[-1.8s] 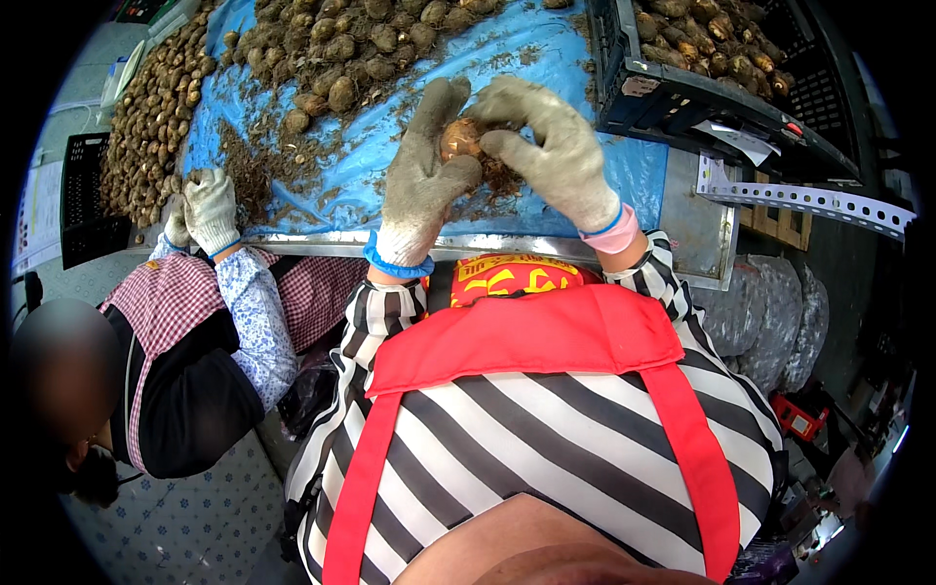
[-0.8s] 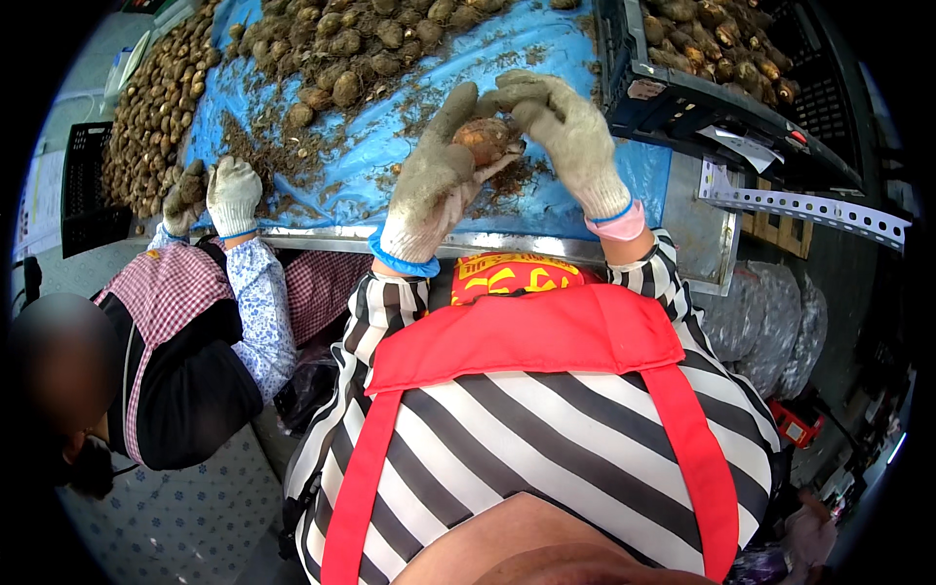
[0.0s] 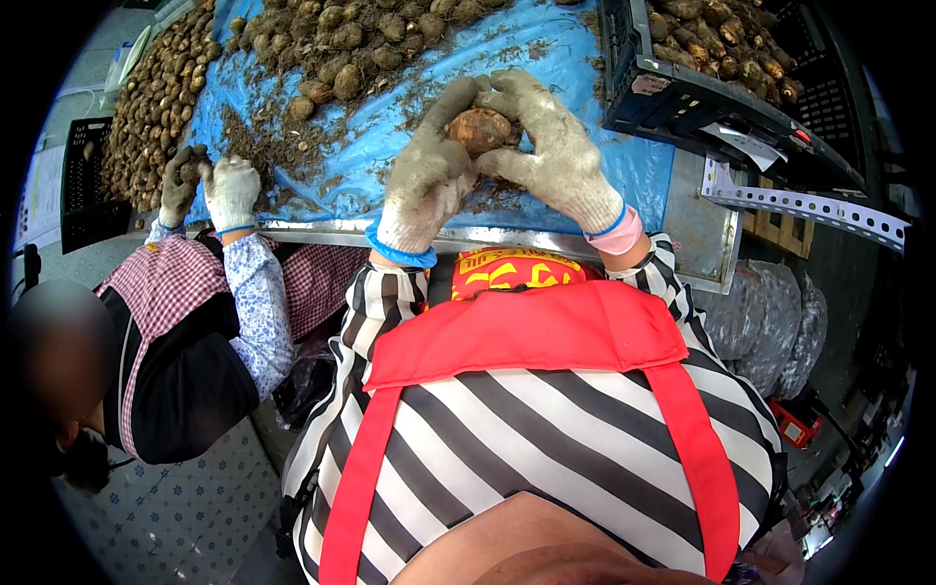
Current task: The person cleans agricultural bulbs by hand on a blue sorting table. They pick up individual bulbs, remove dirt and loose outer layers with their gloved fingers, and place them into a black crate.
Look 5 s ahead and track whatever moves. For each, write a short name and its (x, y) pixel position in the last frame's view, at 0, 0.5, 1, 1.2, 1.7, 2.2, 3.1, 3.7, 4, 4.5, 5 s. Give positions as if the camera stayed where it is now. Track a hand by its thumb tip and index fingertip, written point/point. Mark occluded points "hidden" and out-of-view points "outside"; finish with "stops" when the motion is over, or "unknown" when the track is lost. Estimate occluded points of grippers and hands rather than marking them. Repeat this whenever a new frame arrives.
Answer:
round brown taro bulb: (480, 132) (481, 130) (489, 123) (535, 20) hidden hidden hidden hidden hidden hidden hidden
taro bulb with long pale sprout: hidden hidden hidden hidden hidden hidden (453, 60) (462, 63) (443, 98) (432, 121) (435, 124)
left hand: (456, 153)/(469, 88) (469, 160)/(465, 97) (434, 137)/(426, 104) (395, 150)/(406, 119) (366, 187)/(390, 169) (369, 183)/(368, 166) (374, 193)/(390, 171) (379, 182)/(386, 160) (427, 134)/(418, 92) (439, 133)/(435, 105) (437, 142)/(419, 114)
right hand: (482, 164)/(486, 99) (488, 159)/(487, 97) (492, 150)/(490, 92) (551, 75)/(506, 14) (485, 42)/(487, 19) (466, 146)/(467, 101) (474, 50)/(486, 38) (450, 77)/(456, 52) (441, 97)/(434, 84) (433, 117)/(424, 103) (452, 105)/(448, 97)

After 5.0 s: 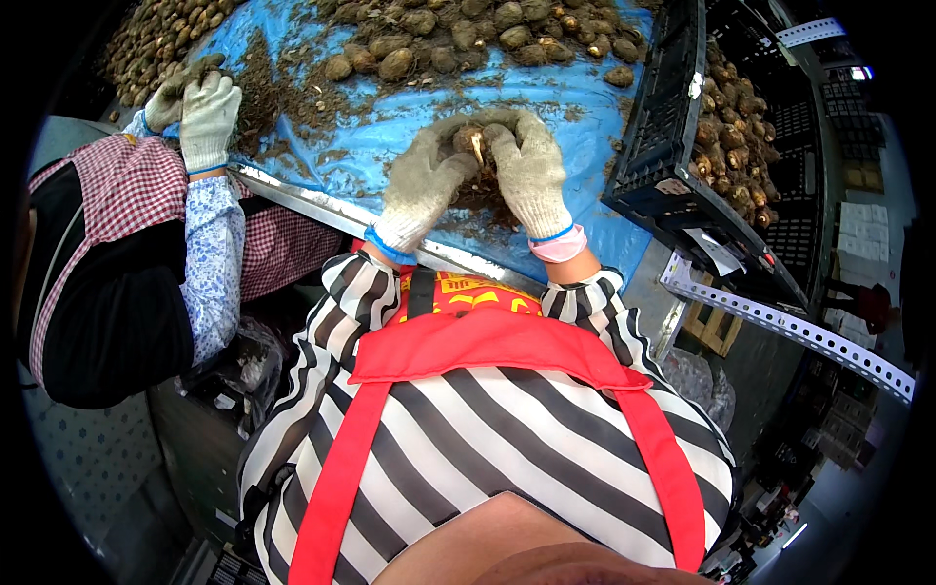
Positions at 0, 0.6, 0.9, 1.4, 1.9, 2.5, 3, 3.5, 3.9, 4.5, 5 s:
taro bulb with long pale sprout: (469, 142) (468, 141) (477, 146) (482, 161) (477, 147) (456, 134) (476, 139) (469, 140) (474, 156) (485, 168) (479, 154)
left hand: (471, 159)/(457, 126) (461, 158)/(465, 117) (456, 159)/(467, 129) (475, 172)/(475, 140) (463, 162)/(463, 127) (456, 162)/(455, 127) (454, 153)/(469, 127) (438, 133)/(472, 111) (485, 167)/(471, 112) (493, 184)/(468, 108) (492, 167)/(468, 123)
right hand: (498, 132)/(494, 122) (511, 153)/(514, 141) (495, 146)/(487, 112) (497, 143)/(491, 132) (510, 146)/(500, 133) (503, 180)/(498, 170) (487, 162)/(494, 127) (510, 156)/(516, 133) (491, 157)/(489, 138) (509, 165)/(502, 129) (497, 153)/(492, 140)

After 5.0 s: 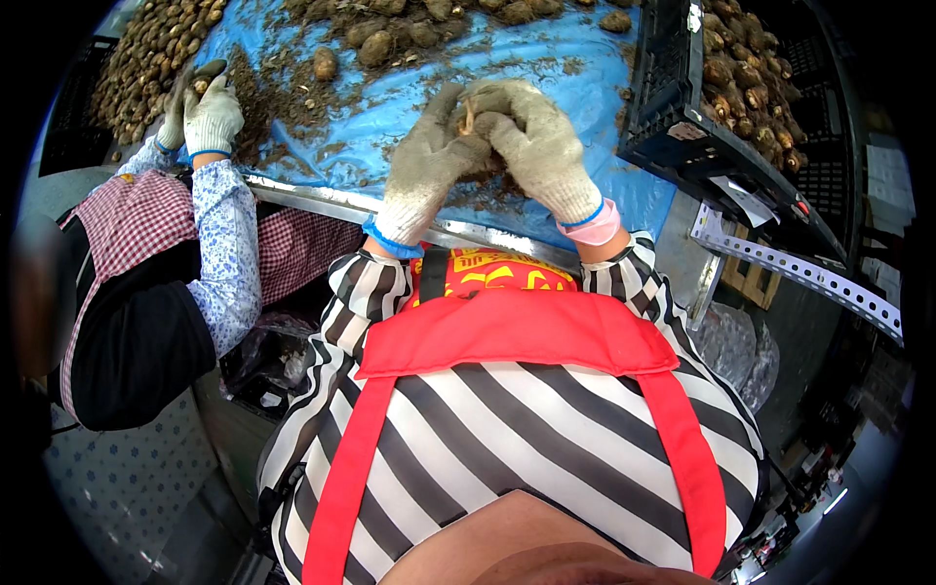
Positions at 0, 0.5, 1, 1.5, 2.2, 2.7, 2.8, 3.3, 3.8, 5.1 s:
left hand: (483, 136)/(456, 94) (490, 143)/(441, 83) (474, 148)/(451, 85) (475, 150)/(451, 81) (474, 143)/(448, 75) (475, 151)/(460, 79) (474, 146)/(456, 77) (457, 132)/(478, 89) (471, 124)/(474, 83) (463, 121)/(478, 98)
right hand: (486, 121)/(480, 107) (495, 106)/(492, 98) (507, 115)/(509, 112) (483, 118)/(478, 104) (500, 114)/(499, 103) (494, 104)/(495, 94) (507, 95)/(508, 93) (536, 104)/(531, 97) (491, 128)/(494, 96) (516, 112)/(505, 101)

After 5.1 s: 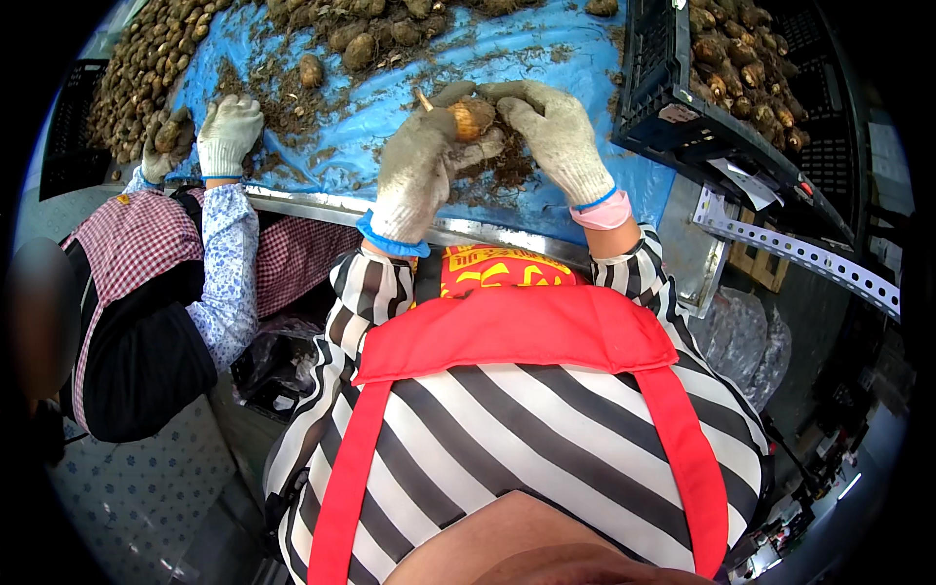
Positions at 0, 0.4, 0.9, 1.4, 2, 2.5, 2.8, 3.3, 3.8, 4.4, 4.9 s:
taro bulb with long pale sprout: (468, 118) (463, 118) (459, 116) (463, 118) (464, 117) (462, 115) (473, 125) (471, 130) (477, 136) (466, 134) (478, 148)
left hand: (448, 119)/(464, 94) (434, 117)/(462, 95) (408, 104)/(469, 104) (415, 102)/(481, 110) (439, 111)/(463, 95) (445, 114)/(457, 90) (475, 130)/(468, 103) (451, 126)/(459, 100) (482, 143)/(479, 113) (447, 136)/(456, 112) (476, 156)/(473, 109)
right hand: (504, 105)/(492, 95) (496, 128)/(490, 103) (519, 100)/(511, 92) (520, 95)/(516, 97) (506, 112)/(510, 98) (495, 126)/(495, 103) (494, 135)/(494, 115) (505, 130)/(502, 114) (497, 136)/(497, 127) (497, 128)/(494, 116) (497, 144)/(496, 133)

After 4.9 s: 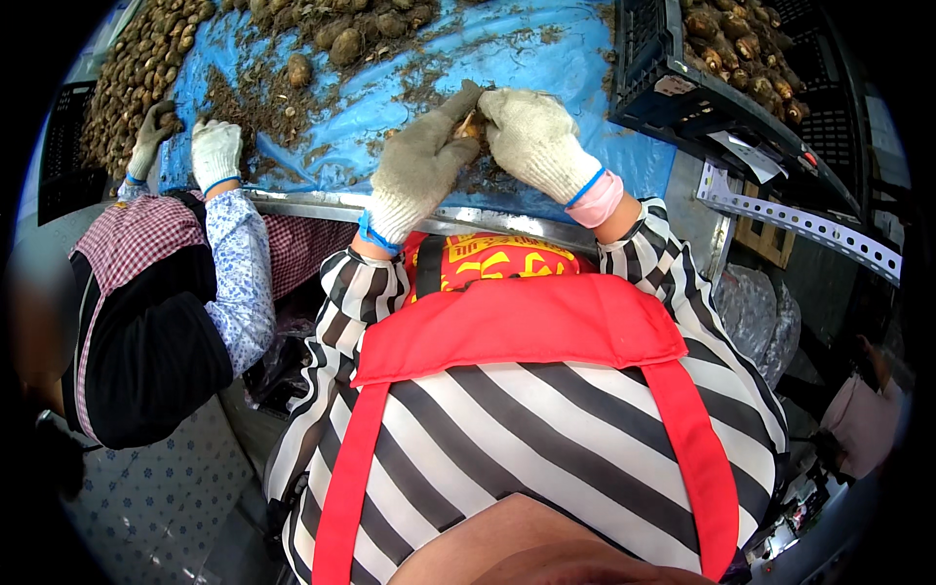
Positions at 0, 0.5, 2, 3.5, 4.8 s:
taro bulb with long pale sprout: (471, 130) (454, 124) (447, 114) stops
left hand: (468, 137)/(462, 92) (430, 126)/(444, 93) (449, 123)/(437, 76) (448, 120)/(448, 82) (431, 125)/(449, 89)
right hand: (490, 126)/(488, 115) (503, 103)/(501, 92) (467, 119)/(467, 95) (480, 105)/(473, 99) (512, 88)/(515, 80)

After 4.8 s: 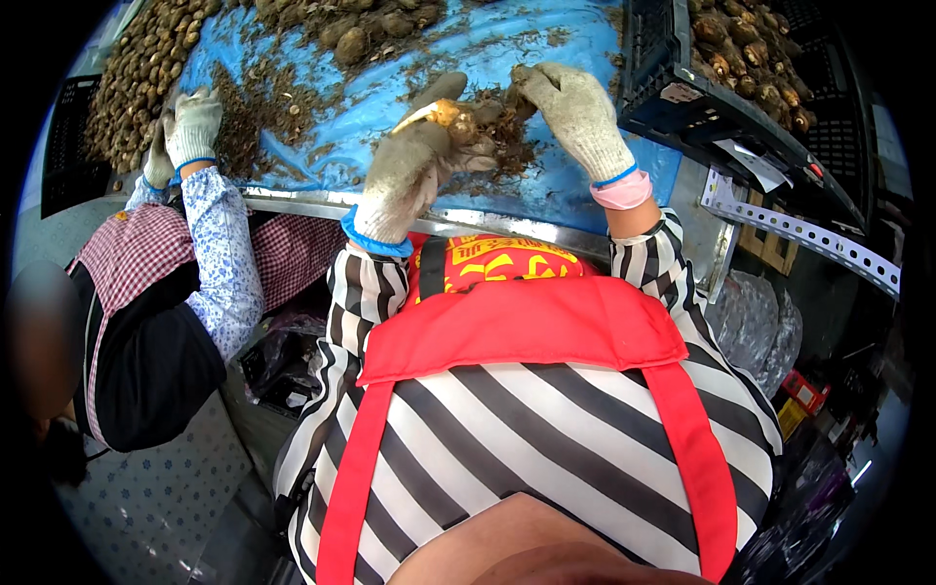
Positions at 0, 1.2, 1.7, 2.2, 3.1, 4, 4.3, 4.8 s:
taro bulb with long pale sprout: (452, 118) (477, 134) (451, 116) (496, 137) (368, 74) hidden hidden hidden
hairy taro bulb with white tip: hidden hidden outside outside outside outside outside (481, 32)
left hand: (437, 133)/(456, 93) (485, 160)/(486, 99) (441, 129)/(468, 69) (492, 114)/(523, 124) (338, 59)/(370, 51) (379, 121)/(383, 107) (387, 123)/(395, 109) (457, 84)/(438, 54)
right hand: (520, 92)/(523, 83) (507, 95)/(516, 76) (556, 85)/(564, 66) (562, 101)/(561, 89) (559, 99)/(561, 87) (513, 3)/outside outside (497, 50)/(486, 18)

